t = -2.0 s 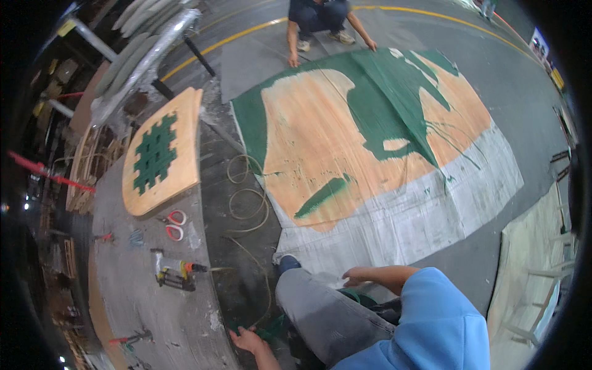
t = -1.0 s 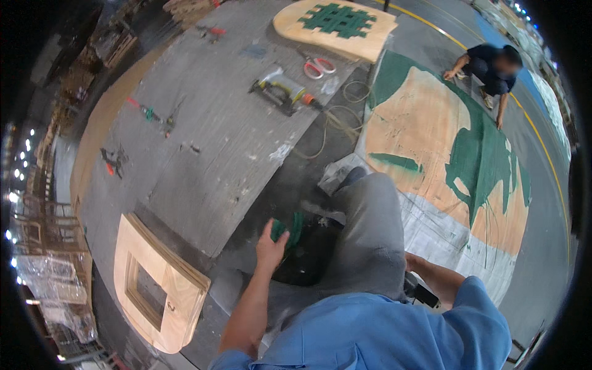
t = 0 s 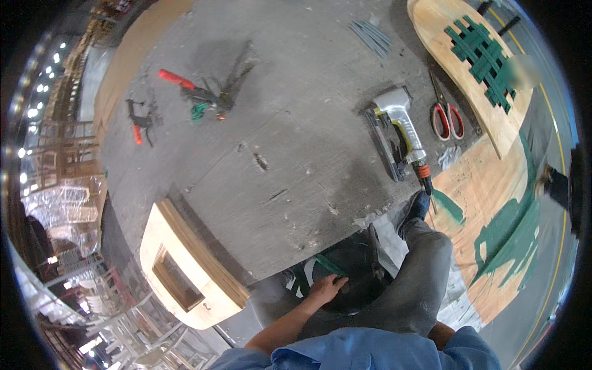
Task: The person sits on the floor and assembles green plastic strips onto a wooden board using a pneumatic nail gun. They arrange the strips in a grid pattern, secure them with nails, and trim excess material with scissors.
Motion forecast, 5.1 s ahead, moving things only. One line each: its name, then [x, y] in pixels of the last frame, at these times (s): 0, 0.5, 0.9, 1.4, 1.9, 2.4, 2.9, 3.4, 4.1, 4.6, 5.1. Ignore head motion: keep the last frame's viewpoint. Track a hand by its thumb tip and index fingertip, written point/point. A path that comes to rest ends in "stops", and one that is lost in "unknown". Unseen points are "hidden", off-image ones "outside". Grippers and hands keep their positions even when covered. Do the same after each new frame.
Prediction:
green webbing strap: [328, 265] [326, 267] [314, 269] [330, 268] [319, 269] [312, 280] [281, 308] [270, 325] outside [300, 330] [304, 318]
wooden seat frame with square opening: [178, 277] [178, 277] [178, 277] [178, 277] [178, 277] [178, 277] [178, 277] [185, 290] [166, 263] [236, 225] [289, 188]
left hand: [347, 277]/[337, 276] [347, 280]/[337, 279] [330, 285]/[321, 284] [349, 282]/[340, 281] [358, 266]/[350, 263] [316, 283]/[317, 273] [246, 309]/[246, 303] [234, 331]/[238, 319] outside/[249, 368] [306, 334]/[312, 319] [307, 318]/[313, 306]
right hand: [381, 282]/[379, 284] [391, 279]/[387, 281] [392, 276]/[386, 278] [391, 279]/[384, 282] [402, 261]/[395, 263] [445, 225]/[440, 222] [255, 290]/[264, 281] [245, 314]/[257, 314] [181, 321]/[163, 305] [453, 282]/[470, 192] [504, 206]/[492, 150]

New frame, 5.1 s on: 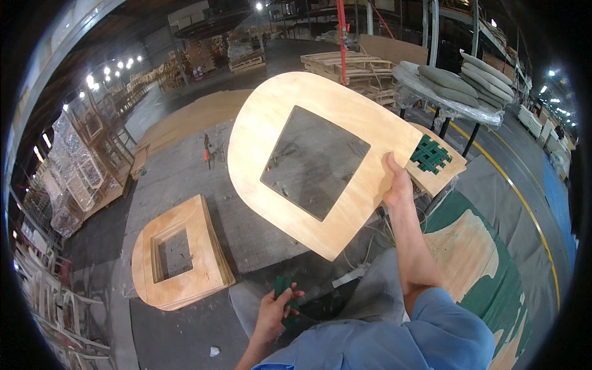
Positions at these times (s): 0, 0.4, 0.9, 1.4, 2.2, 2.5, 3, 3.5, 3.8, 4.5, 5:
green webbing strap: [285, 296] [279, 294] [270, 297] [278, 300] [275, 299] [267, 296] [266, 300] [268, 294] [274, 303] [298, 251] [295, 269]
wooden seat frame with square opening: [314, 163] [316, 156] [295, 215] [295, 225] [300, 227] [305, 236] [315, 246] [310, 238] [298, 229] [297, 218] [297, 218]
red-handled toggle clamp with green pad: [268, 145] [268, 145] [268, 145] [268, 145] [268, 145] [268, 145] [286, 163] [272, 156] stops
left hand: [290, 290]/[296, 286] [280, 283]/[289, 280] [258, 281]/[265, 278] [268, 286]/[257, 276] [269, 287]/[255, 279] [272, 290]/[256, 282] [272, 296]/[256, 291] [271, 288]/[257, 281] [253, 289]/[247, 285] [289, 227]/[294, 224] [289, 254]/[289, 256]
right hand: [390, 151]/[387, 147] [379, 145]/[384, 137] [300, 267]/[287, 260] [351, 228]/[354, 219] [349, 202]/[349, 194] [270, 128]/[272, 122] [252, 142]/[258, 141] [311, 154]/[312, 149] [346, 237]/[345, 227] [317, 263]/[314, 259] [301, 252]/[302, 249]

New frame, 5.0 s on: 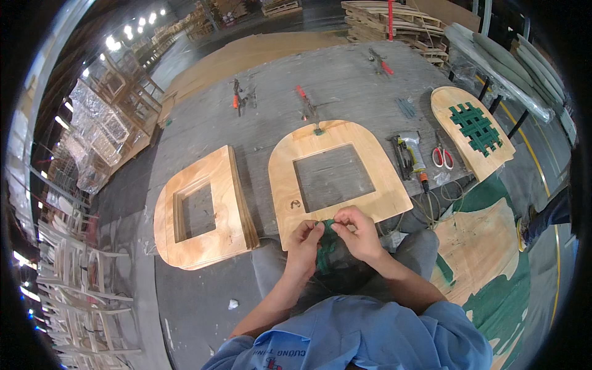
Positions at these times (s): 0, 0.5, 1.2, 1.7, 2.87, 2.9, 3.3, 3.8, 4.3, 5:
green webbing strap: [326, 242] [328, 230] [321, 200] [326, 203] [326, 202] [323, 203] [325, 201] stops
silver pneumatic staple gun: [409, 157] [409, 157] [409, 157] [409, 157] [414, 156] [409, 157] [373, 145] [311, 154] [311, 156] [300, 157]
left hand: [322, 224]/[321, 226] [329, 228]/[325, 223] [303, 183]/[301, 176] [317, 175]/[306, 160] [317, 167]/[307, 153] [315, 168]/[305, 154] [311, 167]/[305, 155] [313, 171]/[308, 154] [313, 170]/[309, 156] [310, 170]/[310, 167]
right hand: [336, 223]/[336, 221] [338, 224]/[338, 220] [313, 158]/[313, 157] [308, 152]/[310, 152] [416, 153]/[424, 150] [413, 154]/[421, 151] [374, 133]/[377, 138] [305, 146]/[311, 146] [306, 149]/[312, 150] [300, 154]/[305, 154]

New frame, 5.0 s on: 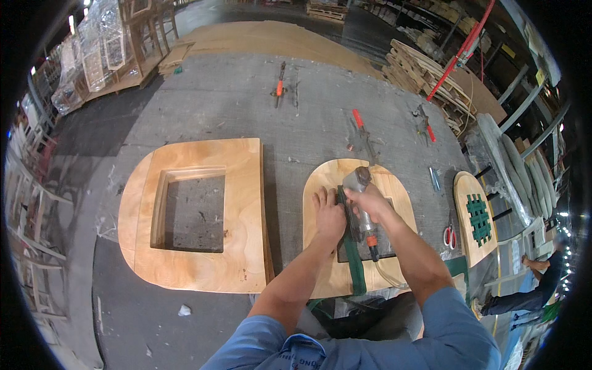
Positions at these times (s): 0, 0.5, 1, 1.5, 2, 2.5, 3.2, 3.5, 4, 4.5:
silver pneumatic staple gun: [361, 203] [369, 207] [408, 221] [409, 221] [418, 223] stops
left hand: [344, 209]/[343, 206] [344, 210]/[343, 208] [351, 272]/[351, 272] [354, 300]/[350, 305] [335, 301]/[329, 294] [332, 291]/[337, 265] [337, 291]/[361, 275] [340, 290]/[363, 281] [330, 289]/[360, 284] [336, 294]/[360, 287]
right hand: [346, 192]/[350, 193] [353, 193]/[358, 195] [403, 197]/[398, 201] [414, 207]/[419, 210] [349, 253]/[345, 261] [350, 284]/[346, 287] [347, 304]/[341, 310] [351, 310]/[345, 318] [353, 316]/[346, 325] [339, 312]/[339, 316]

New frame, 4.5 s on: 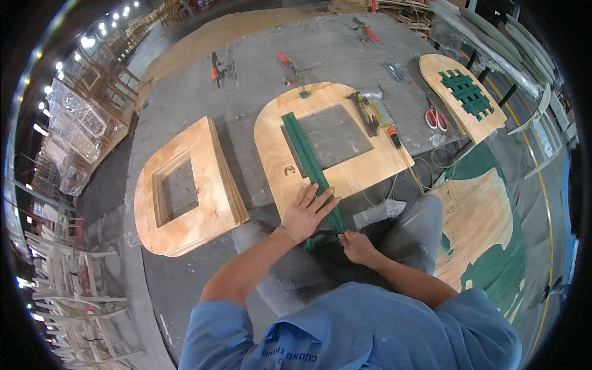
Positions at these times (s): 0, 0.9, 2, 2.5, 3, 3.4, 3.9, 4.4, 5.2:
green webbing strap: [312, 168] [302, 172] [317, 161] [315, 161] [320, 158] [311, 160] [307, 156] [327, 168] [327, 168]
silver pneumatic staple gun: [373, 112] [373, 112] [353, 195] [346, 198] [341, 204] [366, 199] [372, 195] [417, 199] [466, 234]
left hand: [319, 214]/[338, 198] [323, 214]/[319, 208] [335, 195]/[332, 187] [333, 197]/[330, 191] [337, 202]/[332, 194] [335, 209]/[338, 211] [328, 204]/[321, 203] [389, 203]/[409, 201] [396, 80]/[394, 76]
right hand: [339, 235]/[345, 241] [360, 192]/[358, 192] [337, 190]/[342, 195] [330, 195]/[338, 200] [325, 202]/[330, 203] [350, 193]/[353, 195] [371, 178]/[360, 180] [448, 171]/[410, 175] [485, 223]/[473, 222]

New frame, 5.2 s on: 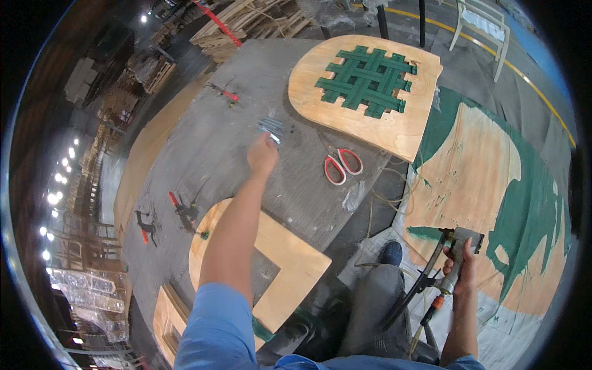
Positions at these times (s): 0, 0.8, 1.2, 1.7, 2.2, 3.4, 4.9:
green webbing strap: [261, 329] [261, 329] [261, 329] [261, 329] [261, 329] [244, 316] [225, 322]
silver pneumatic staple gun: [451, 261] [442, 248] [415, 262] [410, 305] [408, 310] [304, 348] [319, 342]
strip of metal staples: [272, 138] [272, 122] [353, 294] [379, 329] hidden hidden hidden
left hand: [273, 140]/[270, 134] [269, 117]/[272, 113] [350, 275]/[356, 266] [373, 315]/[364, 309] [373, 368]/[374, 345] [310, 342]/[306, 340] [229, 368]/[226, 364]
right hand: [472, 237]/[456, 239] [463, 226]/[438, 230] [458, 239]/[405, 243] [449, 278]/[398, 278] [456, 266]/[411, 261] [297, 347]/[296, 328] [308, 337]/[306, 322]

